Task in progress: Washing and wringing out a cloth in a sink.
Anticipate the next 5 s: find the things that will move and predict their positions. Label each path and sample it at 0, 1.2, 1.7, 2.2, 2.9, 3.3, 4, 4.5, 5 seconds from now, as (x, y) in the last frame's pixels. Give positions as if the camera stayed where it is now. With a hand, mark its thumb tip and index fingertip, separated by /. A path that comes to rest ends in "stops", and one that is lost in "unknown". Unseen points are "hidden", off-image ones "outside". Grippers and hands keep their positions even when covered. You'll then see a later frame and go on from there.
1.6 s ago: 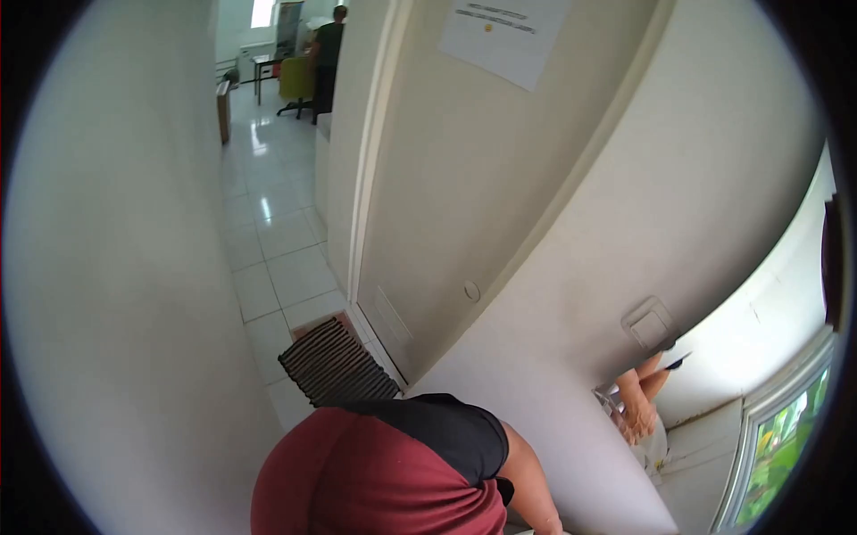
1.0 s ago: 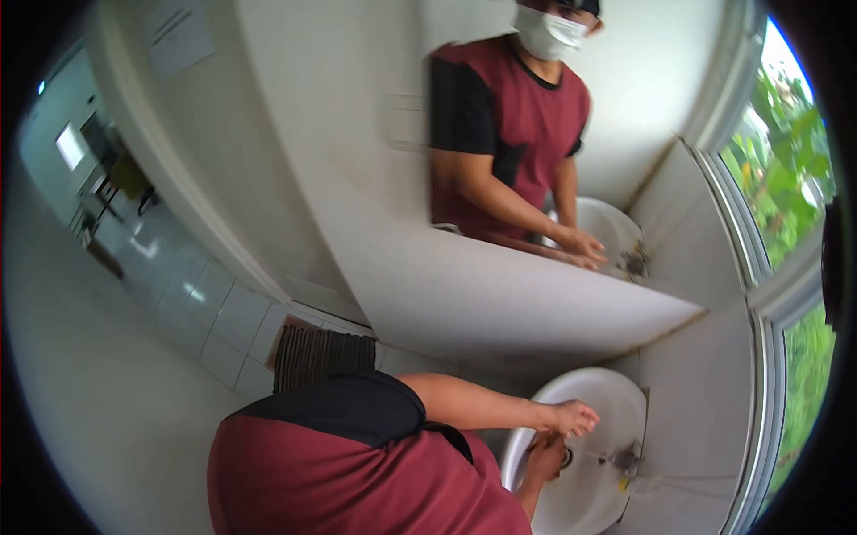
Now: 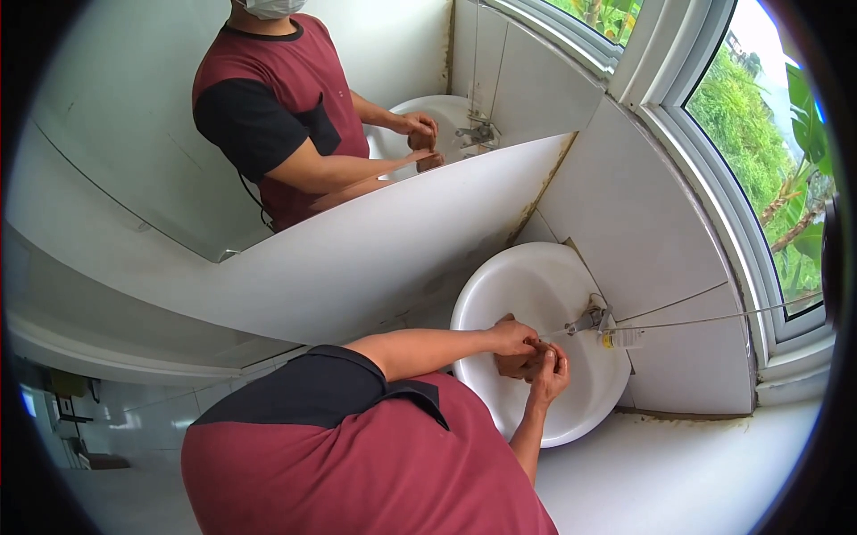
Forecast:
brown cloth: (518, 362) (515, 365) (521, 362) (517, 345) (510, 353) (526, 356) (512, 340) (516, 325) (524, 328)
left hand: (525, 350)/(526, 346) (533, 356)/(538, 348) (511, 354)/(511, 348) (543, 311)/(542, 308) (518, 322)/(513, 338) (522, 330)/(520, 343) (529, 316)/(529, 328) (524, 285)/(514, 288) (518, 320)/(522, 326)
right hand: (548, 352)/(548, 345) (545, 358)/(551, 346) (554, 363)/(559, 352) (539, 356)/(543, 351) (536, 327)/(532, 328) (497, 324)/(499, 332) (540, 335)/(535, 345) (516, 345)/(529, 343) (494, 333)/(503, 319)

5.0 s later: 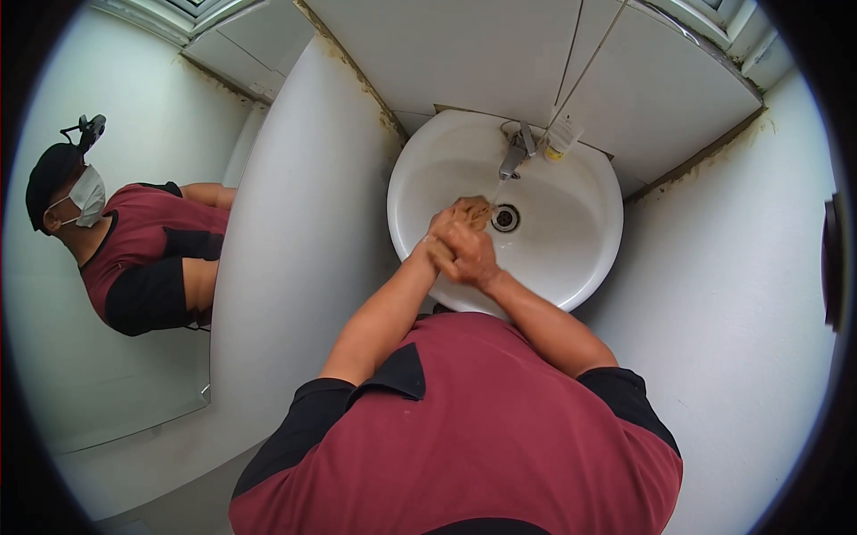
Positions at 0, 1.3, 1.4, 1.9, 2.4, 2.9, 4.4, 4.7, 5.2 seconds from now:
brown cloth: (471, 211) (457, 198) (454, 198) (464, 245) (473, 238) (473, 227) hidden (478, 226) (471, 212)
left hand: (463, 207)/(475, 208) (427, 183)/(422, 184) (432, 190)/(435, 197) (464, 199)/(478, 205) (470, 209)/(482, 216) (461, 199)/(460, 204) (468, 206)/(476, 217) (476, 202)/(483, 212) (465, 180)/(471, 186)
right hand: (446, 242)/(439, 224) (507, 193)/(504, 185) (485, 192)/(479, 183) (455, 202)/(454, 203) (483, 189)/(488, 189) (480, 244)/(487, 220) (455, 227)/(461, 223) (484, 206)/(490, 206) (482, 219)/(483, 210)

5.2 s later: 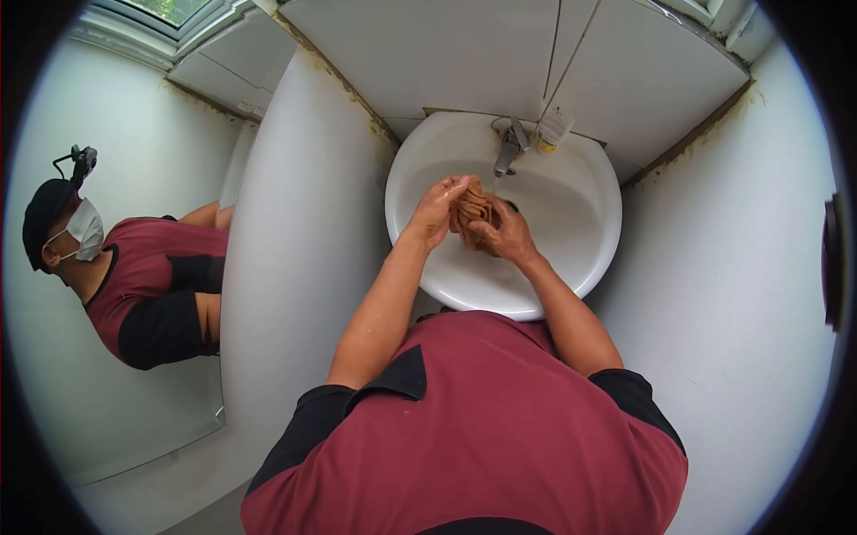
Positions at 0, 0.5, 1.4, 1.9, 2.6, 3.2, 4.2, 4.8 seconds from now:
brown cloth: (471, 211) (478, 224) (505, 224) (495, 232) (491, 219) (484, 233) (477, 241) (491, 230)
left hand: (463, 179)/(469, 185) (479, 201)/(478, 195) (498, 182)/(500, 183) (493, 185)/(499, 198) (437, 182)/(456, 175) (468, 203)/(474, 176) (473, 212)/(466, 177) (470, 214)/(462, 198)
right hand: (483, 217)/(483, 207) (493, 217)/(490, 202) (513, 204)/(516, 202) (497, 186)/(500, 200) (486, 214)/(490, 208) (483, 236)/(486, 225) (481, 220)/(479, 218) (482, 199)/(472, 198)

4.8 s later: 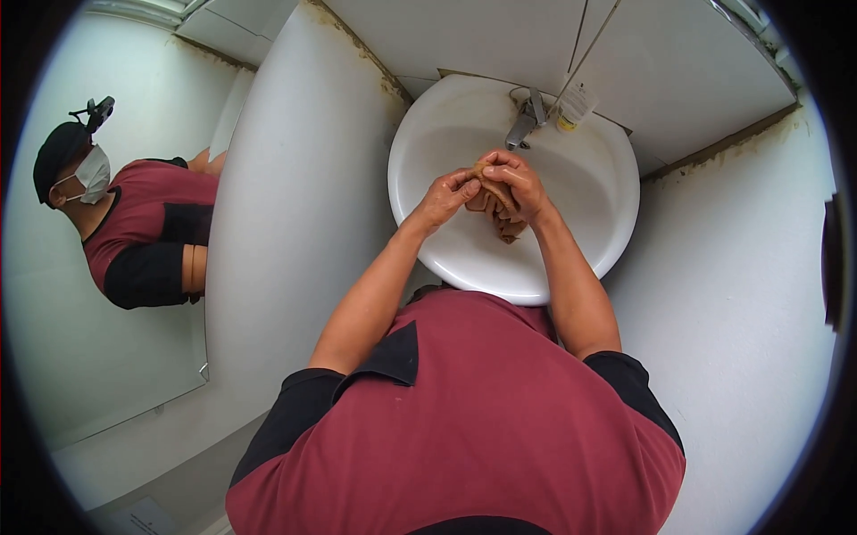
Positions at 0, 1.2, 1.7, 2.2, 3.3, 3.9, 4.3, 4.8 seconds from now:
brown cloth: (497, 206) (577, 224) (487, 216) (489, 206) (478, 170) (476, 193) (475, 202) (480, 188)
left hand: (477, 187)/(472, 169) (554, 217)/(557, 197) (461, 184)/(452, 182) (459, 170)/(460, 169) (439, 118)/(437, 109) (468, 181)/(480, 189) (485, 179)/(495, 185) (473, 167)/(479, 174)
right hand: (490, 173)/(480, 170) (511, 227)/(514, 218) (484, 174)/(482, 175) (500, 172)/(500, 178) (507, 189)/(502, 184) (444, 226)/(445, 224) (480, 190)/(485, 195) (510, 178)/(513, 182)

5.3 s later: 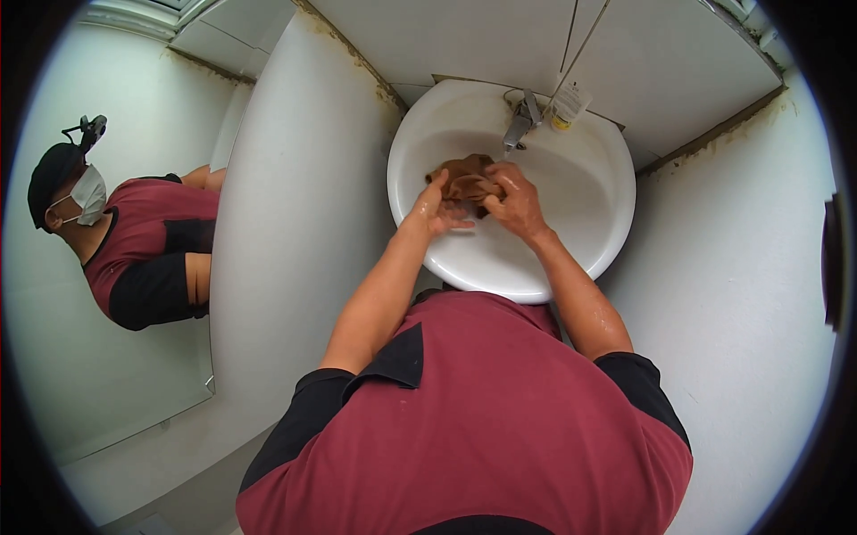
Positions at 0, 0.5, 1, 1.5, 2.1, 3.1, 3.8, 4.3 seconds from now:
brown cloth: (467, 182) (472, 203) (476, 205) (468, 185) (477, 195) (470, 179) (470, 204) (460, 220)
left hand: (448, 173)/(462, 184) (458, 171)/(469, 178) (463, 174)/(473, 182) (452, 175)/(454, 191) (476, 181)/(488, 181) (437, 177)/(443, 181) (459, 170)/(475, 175) (461, 173)/(477, 174)
right hand: (491, 199)/(487, 186) (481, 177)/(491, 171) (488, 172)/(494, 170) (508, 184)/(497, 169) (489, 164)/(496, 163) (513, 187)/(513, 173) (475, 181)/(480, 179) (452, 179)/(463, 182)

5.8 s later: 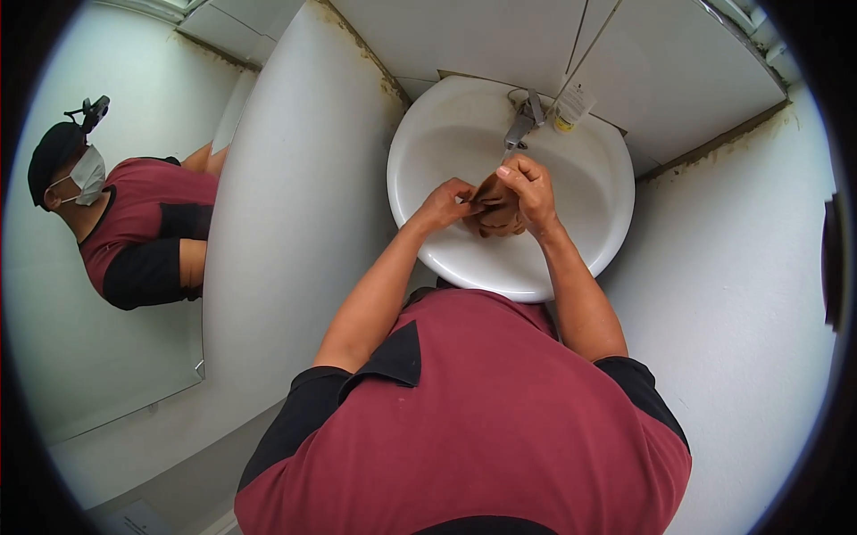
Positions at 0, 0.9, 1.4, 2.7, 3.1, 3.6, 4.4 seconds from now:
brown cloth: (495, 209) (518, 214) (476, 206) (468, 184) (473, 206) (463, 206) (473, 193)
left hand: (477, 206)/(478, 196) (468, 186)/(473, 192) (472, 181)/(483, 190) (463, 178)/(474, 182) (481, 177)/(492, 177) (464, 166)/(475, 169) (430, 159)/(436, 160)
right hand: (501, 173)/(506, 185) (472, 173)/(476, 176) (480, 173)/(488, 181) (451, 223)/(433, 205) (481, 184)/(482, 179) (473, 179)/(469, 172) (493, 175)/(488, 180)

